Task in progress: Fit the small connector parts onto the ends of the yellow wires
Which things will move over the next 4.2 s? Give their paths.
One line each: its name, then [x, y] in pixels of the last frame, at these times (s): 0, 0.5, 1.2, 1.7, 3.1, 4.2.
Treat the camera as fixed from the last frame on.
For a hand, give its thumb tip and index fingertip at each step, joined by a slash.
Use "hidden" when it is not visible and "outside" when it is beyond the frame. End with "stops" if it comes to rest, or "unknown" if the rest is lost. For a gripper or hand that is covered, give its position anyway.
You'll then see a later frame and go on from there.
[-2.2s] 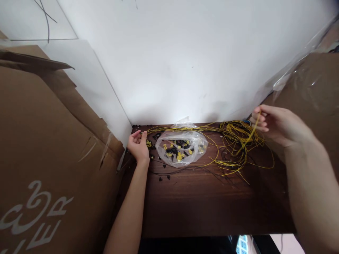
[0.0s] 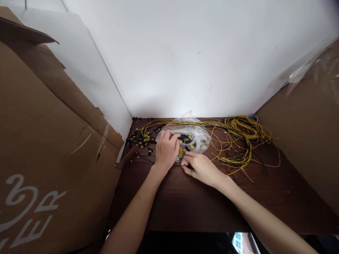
thin black wire: [179, 165] [186, 165] [185, 146] [185, 135] [193, 151] [202, 167]
left hand: [178, 140]/[181, 137] [179, 141]/[183, 139] [169, 132]/[172, 130] [161, 129]/[166, 128] [192, 147]/[193, 154] [185, 137]/[184, 147]
right hand: [186, 165]/[185, 168] [190, 168]/[190, 170] [193, 148]/[192, 153] [205, 138]/[200, 142] [194, 153]/[192, 159] [201, 153]/[200, 157]

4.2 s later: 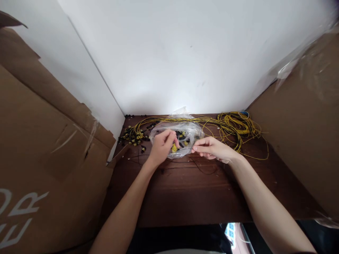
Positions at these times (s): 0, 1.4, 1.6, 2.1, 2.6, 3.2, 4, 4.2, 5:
thin black wire: [195, 162] [199, 167] [199, 166] [194, 161] [194, 162] [164, 166] [194, 161] [195, 162] [184, 176]
left hand: [177, 133]/[176, 143] [157, 122]/[154, 132] [161, 125]/[156, 134] [159, 126]/[155, 135] [159, 126]/[155, 135] [159, 124]/[155, 134] [163, 127]/[157, 135] [162, 127]/[158, 132] [163, 127]/[165, 127]
right hand: [193, 149]/[193, 153] [201, 140]/[202, 149] [208, 135]/[211, 145] [244, 117]/[236, 134] [205, 132]/[203, 137] [177, 167]/[169, 168] [225, 125]/[227, 123] [227, 120]/[228, 121] [189, 142]/[188, 143]

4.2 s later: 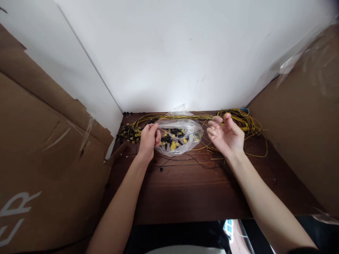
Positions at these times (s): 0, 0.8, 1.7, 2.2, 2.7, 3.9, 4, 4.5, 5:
thin black wire: [193, 159] [182, 174] [188, 181] [191, 182] [191, 183] [193, 188] stops
small black connector: hidden hidden hidden hidden [177, 134] [180, 135] [181, 135] [182, 137] [185, 139]
left hand: [161, 124]/[156, 129] [161, 124]/[164, 124] [168, 128]/[169, 128] [182, 138]/[180, 136] [178, 133]/[177, 129] [183, 135]/[182, 137] [183, 135]/[183, 138] [183, 135]/[184, 135] [186, 142]/[187, 137]
right hand: [227, 116]/[228, 118] [188, 139]/[187, 140] [187, 136]/[187, 139] [183, 141]/[183, 144] [186, 139]/[180, 143] [186, 139]/[186, 142] [185, 140]/[185, 143] [187, 140]/[187, 143] [188, 141]/[188, 144]

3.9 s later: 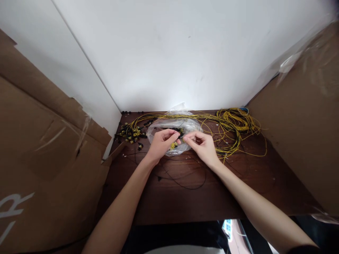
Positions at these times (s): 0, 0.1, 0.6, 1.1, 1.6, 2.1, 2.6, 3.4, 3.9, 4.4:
left hand: [182, 134]/[181, 137] [182, 134]/[181, 137] [182, 134]/[183, 135] [185, 141]/[186, 136] [183, 139]/[186, 137] [180, 134]/[183, 137] [180, 134]/[183, 139] [182, 137]/[185, 141] [179, 136]/[181, 133] [177, 133]/[178, 131]

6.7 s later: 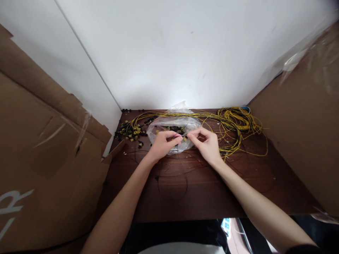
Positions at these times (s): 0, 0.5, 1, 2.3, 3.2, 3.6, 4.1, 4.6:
thin black wire: [174, 200] [174, 200] [172, 198] [170, 192] [169, 189] [170, 188] [169, 183] [174, 175]
small black connector: [183, 138] [183, 137] [183, 137] [181, 135] [179, 136] [179, 136] [177, 133] hidden
left hand: [183, 139]/[183, 141] [183, 140]/[182, 143] [183, 139]/[181, 146] [180, 138]/[180, 138] [179, 137]/[179, 138] [179, 138]/[180, 137] [176, 133]/[177, 133] [168, 130]/[169, 125]
right hand: [189, 135]/[189, 137] [186, 137]/[184, 138] [190, 133]/[189, 133] [185, 131]/[185, 134] [182, 133]/[181, 136] [181, 130]/[183, 135] [183, 129]/[183, 132] [184, 128]/[183, 132]

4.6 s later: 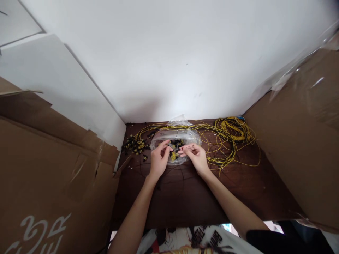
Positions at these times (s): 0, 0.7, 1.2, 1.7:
thin black wire: [176, 189] [183, 175] stops
left hand: [169, 147]/[171, 141] [171, 149]/[175, 146] [179, 154]/[181, 150] [178, 154]/[181, 151]

